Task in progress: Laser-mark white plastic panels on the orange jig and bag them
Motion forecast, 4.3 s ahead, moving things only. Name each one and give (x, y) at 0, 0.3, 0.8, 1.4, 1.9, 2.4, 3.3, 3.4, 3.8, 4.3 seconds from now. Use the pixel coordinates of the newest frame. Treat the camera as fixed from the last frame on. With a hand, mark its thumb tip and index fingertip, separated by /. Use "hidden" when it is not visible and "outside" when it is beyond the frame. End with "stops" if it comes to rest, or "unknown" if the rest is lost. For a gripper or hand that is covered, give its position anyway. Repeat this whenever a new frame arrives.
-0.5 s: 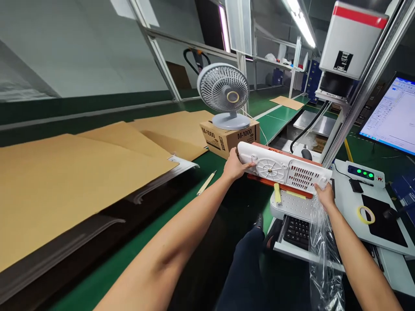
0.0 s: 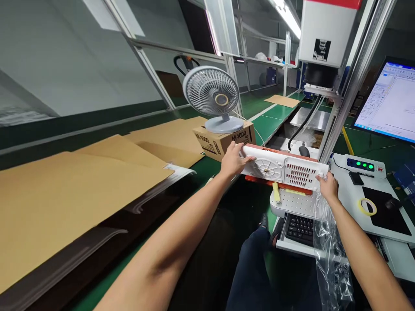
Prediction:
clear plastic bag: (331, 249) (332, 247) (342, 266) outside (349, 286) (345, 267) (345, 268) (345, 268) (345, 268) (344, 274)
left hand: (256, 157)/(244, 143) (255, 158)/(243, 144) (246, 169)/(228, 156) (258, 263)/(252, 248) (257, 264)/(251, 248) (256, 264)/(253, 244) (256, 264)/(252, 244) (256, 265)/(252, 244) (255, 265)/(252, 244) (256, 264)/(253, 251)
right hand: (318, 176)/(321, 174) (318, 177)/(321, 174) (322, 189)/(328, 182) (343, 252)/(342, 253) (344, 240)/(344, 235) (342, 240)/(343, 237) (342, 241)/(342, 240) (342, 241)/(342, 240) (342, 241)/(342, 240) (342, 247)/(342, 245)

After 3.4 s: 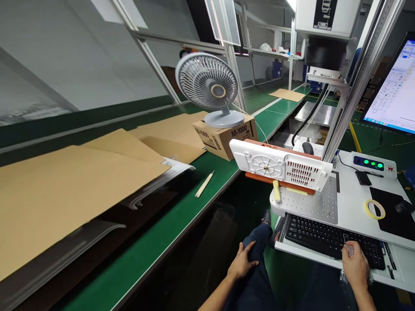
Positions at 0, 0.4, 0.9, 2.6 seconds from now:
clear plastic bag: (349, 276) (348, 276) (348, 285) (282, 271)
left hand: (255, 263)/(252, 242) (255, 263)/(252, 242) (255, 263)/(253, 249) (276, 254)/(270, 224)
right hand: (346, 247)/(346, 245) (346, 247)/(346, 245) (346, 254)/(346, 251) (318, 256)/(306, 254)

